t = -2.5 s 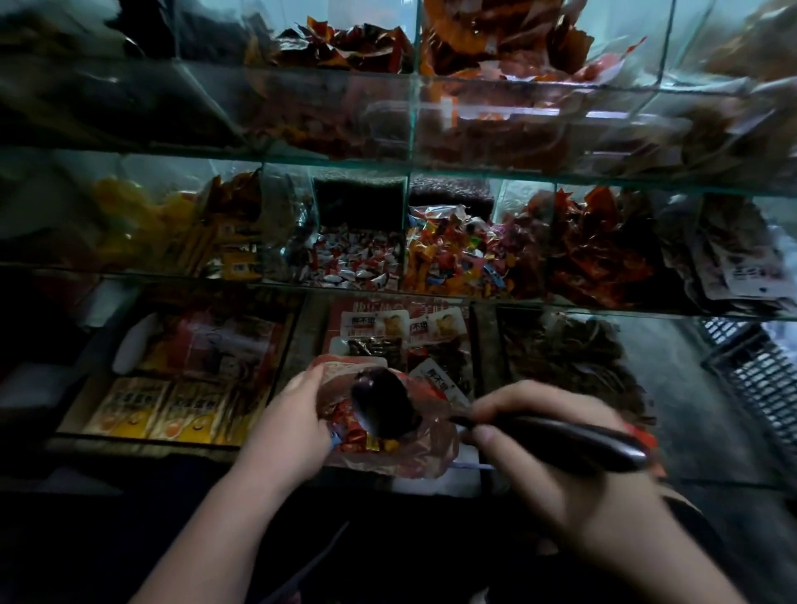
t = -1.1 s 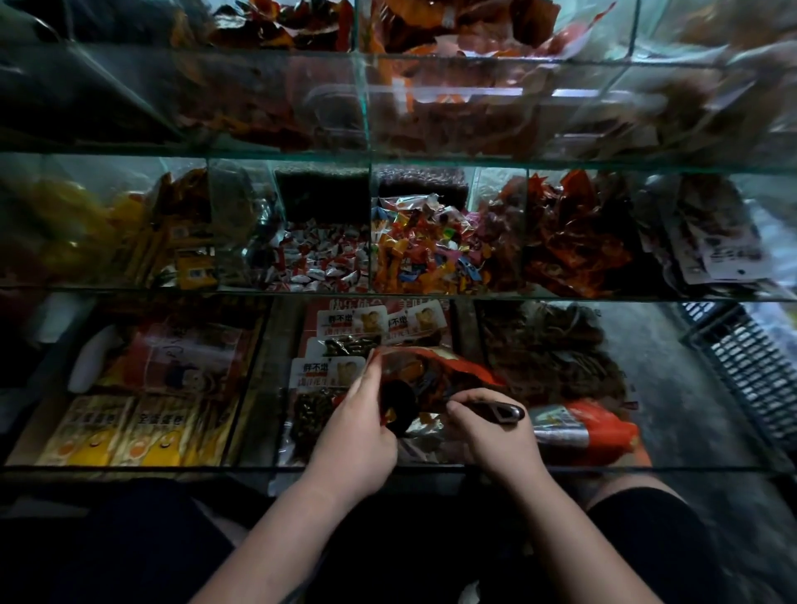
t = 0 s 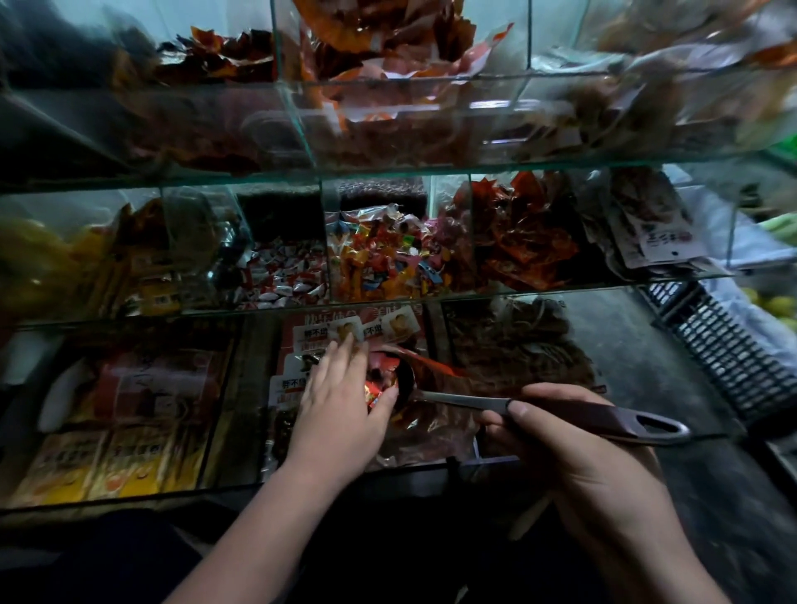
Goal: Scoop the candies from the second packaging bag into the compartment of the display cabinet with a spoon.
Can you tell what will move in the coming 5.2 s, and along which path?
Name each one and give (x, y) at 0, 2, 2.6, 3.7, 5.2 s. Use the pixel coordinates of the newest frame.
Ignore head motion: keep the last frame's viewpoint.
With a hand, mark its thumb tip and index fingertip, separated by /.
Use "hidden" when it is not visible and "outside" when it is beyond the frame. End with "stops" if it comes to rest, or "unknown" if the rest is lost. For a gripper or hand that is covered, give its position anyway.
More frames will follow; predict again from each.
metal ladle with dark handle: (504, 405) (435, 439) (426, 410) (500, 420) (510, 433)
red and clear plastic candy bag: (417, 413) (389, 426) (389, 411) (423, 403) (406, 431)
left hand: (395, 376)/(362, 331) (323, 433)/(357, 420) (337, 424)/(325, 366) (397, 369)/(372, 326) (343, 409)/(357, 379)
right hand: (512, 415)/(517, 390) (430, 459)/(439, 449) (429, 398)/(437, 406) (528, 436)/(542, 433) (514, 451)/(526, 480)

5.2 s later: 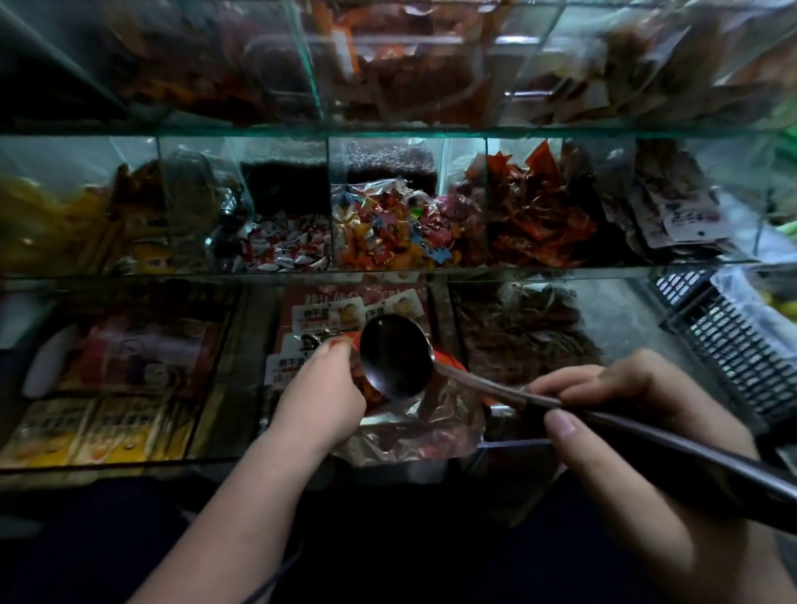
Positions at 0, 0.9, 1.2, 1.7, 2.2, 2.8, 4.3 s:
metal ladle with dark handle: (529, 399) (423, 385) (452, 375) (454, 371) (467, 368) (506, 318) (448, 416)
red and clear plastic candy bag: (408, 406) (395, 378) (385, 355) (387, 375) (392, 374) (395, 392) (380, 394)
scoop of orange wrapped candies: hidden (354, 380) (378, 363) (362, 354) (363, 345) (360, 280) hidden
left hand: (343, 380)/(358, 352) (332, 377)/(340, 299) (317, 352)/(325, 282) (332, 338)/(333, 334) (342, 352)/(343, 298) (374, 292)/(318, 251) (326, 338)/(327, 344)
right hand: (533, 418)/(546, 449) (421, 378)/(418, 381) (470, 350)/(460, 355) (466, 339)/(456, 350) (493, 352)/(489, 356) (538, 311)/(537, 311) (438, 422)/(429, 410)

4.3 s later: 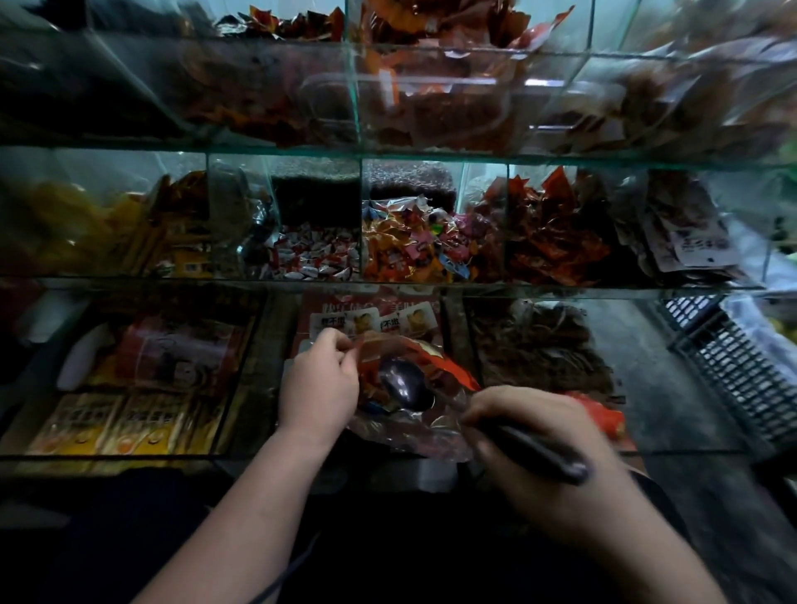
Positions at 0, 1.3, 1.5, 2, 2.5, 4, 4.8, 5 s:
metal ladle with dark handle: (471, 420) (425, 373) (433, 377) (422, 389) (404, 391) (387, 392) (379, 401) (364, 386)
red and clear plastic candy bag: (408, 396) (396, 376) (387, 373) (374, 380) (366, 369) (336, 383) (345, 389) (339, 383)
left hand: (352, 344)/(353, 349) (346, 368)/(356, 356) (342, 366)/(352, 355) (334, 370)/(355, 368) (317, 368)/(336, 385) (277, 374)/(285, 381) (286, 375)/(293, 382) (287, 376)/(296, 386)
right hand: (462, 425)/(453, 413) (416, 371)/(421, 377) (425, 368)/(427, 368) (417, 377)/(413, 389) (407, 373)/(406, 389) (397, 368)/(392, 381) (389, 391)/(387, 397) (361, 376)/(356, 388)

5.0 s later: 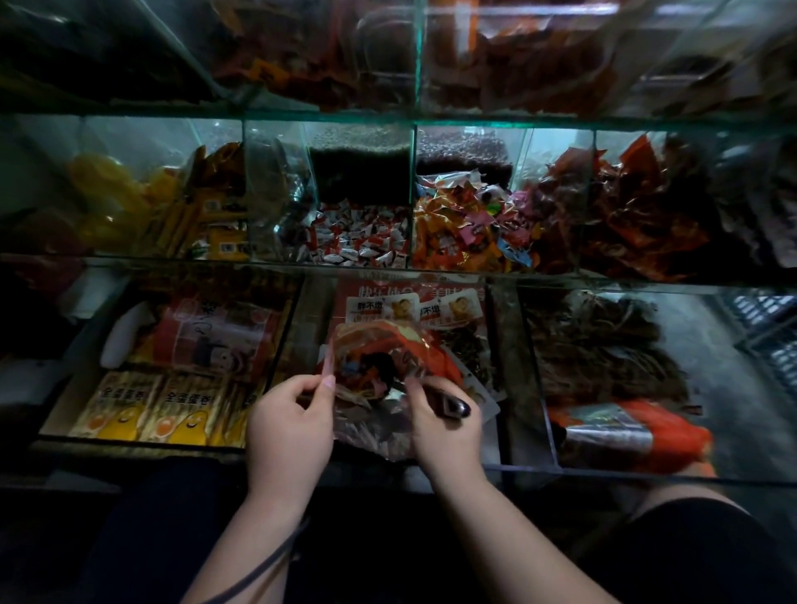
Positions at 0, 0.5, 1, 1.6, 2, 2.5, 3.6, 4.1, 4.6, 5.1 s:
metal ladle with dark handle: (411, 387) (391, 401) (423, 404) (405, 390) (453, 416) (515, 441) (540, 226) (578, 273) (512, 469) (402, 390)
red and clear plastic candy bag: (386, 386) (374, 389) (375, 392) (362, 394) (381, 390) (404, 406) (404, 406) (404, 406) (396, 406) (393, 386)
scoop of mixed wrapped candies: hidden hidden hidden hidden (365, 389) (395, 391) (455, 198) (440, 215) stops
left hand: (328, 374)/(339, 386) (320, 376)/(330, 394) (310, 371)/(320, 392) (303, 372)/(312, 394) (308, 371)/(312, 372) (394, 387)/(379, 354) (454, 208)/(433, 176) (433, 277)/(421, 245) (322, 427)/(341, 390) (338, 425)/(340, 353)
right hand: (408, 376)/(402, 389) (382, 395)/(381, 405) (426, 391)/(421, 397) (402, 375)/(404, 381) (489, 396)/(478, 406) (520, 445)/(527, 430) (540, 225)/(535, 219) (570, 286)/(548, 286) (517, 488)/(511, 463) (397, 402)/(393, 389)

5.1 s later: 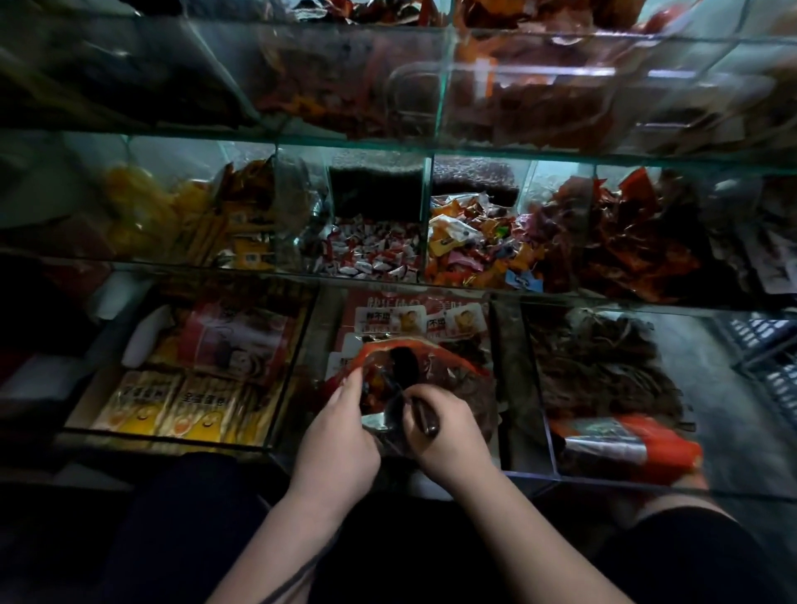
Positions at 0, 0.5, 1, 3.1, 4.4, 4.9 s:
metal ladle with dark handle: (412, 396) (419, 398) (507, 418) (480, 436) (421, 395) (504, 421)
red and clear plastic candy bag: (405, 392) (389, 401) (426, 403) (405, 408) (397, 391) (423, 404)
left hand: (352, 427)/(356, 360) (331, 422)/(325, 347) (401, 381)/(374, 336) (341, 408)/(337, 403) (344, 384)/(347, 360) (413, 401)/(415, 372)
right hand: (408, 407)/(404, 395) (426, 385)/(421, 385) (543, 409)/(526, 408) (482, 448)/(472, 429) (428, 383)/(426, 388) (532, 404)/(518, 410)

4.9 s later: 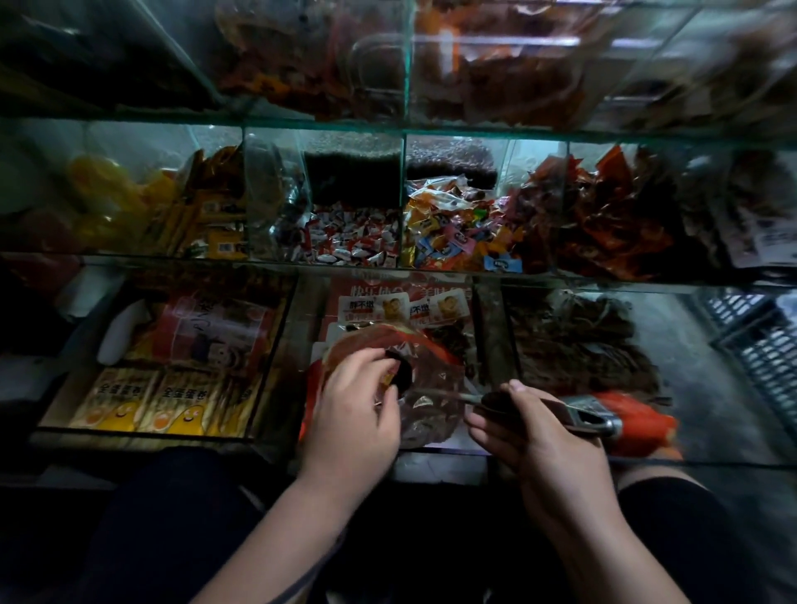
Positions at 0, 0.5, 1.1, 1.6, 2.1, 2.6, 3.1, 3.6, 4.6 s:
metal ladle with dark handle: (479, 401) (512, 413) (613, 278) (580, 258) (623, 348) (389, 374) (373, 368) (400, 377) (514, 410)
red and clear plastic candy bag: (396, 386) (419, 388) (419, 388) (419, 388) (419, 388) (369, 381) (356, 370) (364, 375) (414, 390)
scoop of pink wrapped candies: (387, 376) (404, 376) (480, 229) (491, 249) (480, 253) stops
scoop of orange wrapped candies: hidden hidden hidden hidden hidden hidden hidden (326, 373) (396, 375)
left hand: (389, 385)/(391, 357) (402, 375)/(395, 361) (477, 231)/(464, 215) (489, 227)/(489, 221) (370, 282)/(372, 277) (312, 388)/(309, 369) (298, 370)/(309, 349) (301, 370)/(310, 355) (396, 379)/(375, 347)
right hand: (506, 383)/(493, 390) (525, 396)/(524, 401) (633, 266)/(649, 268) (578, 277)/(579, 267) (596, 343)/(531, 397) (382, 376)/(383, 372) (369, 368)/(365, 372) (413, 361)/(406, 369) (550, 400)/(540, 401)

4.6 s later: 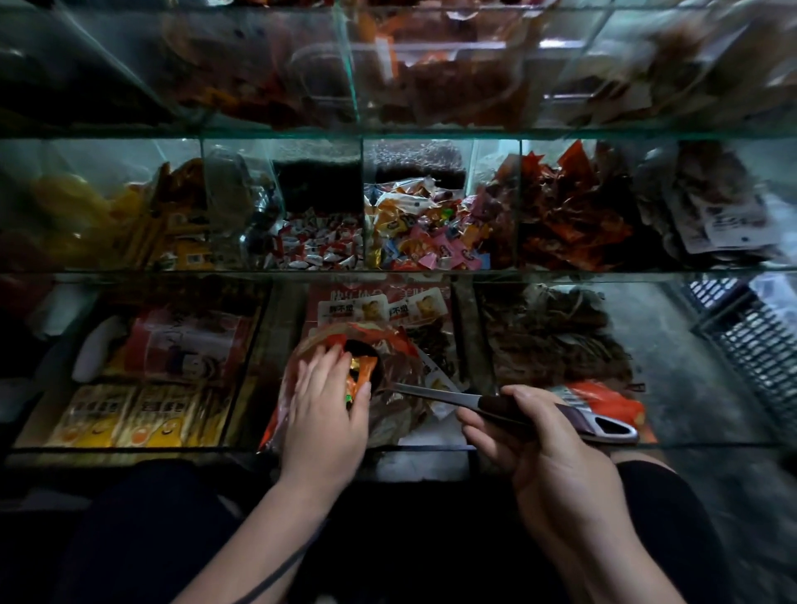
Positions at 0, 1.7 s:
metal ladle with dark handle: (473, 402) (549, 289)
left hand: (363, 380)/(344, 349) (428, 244)/(421, 213)
right hand: (508, 391)/(497, 393) (496, 349)/(499, 329)

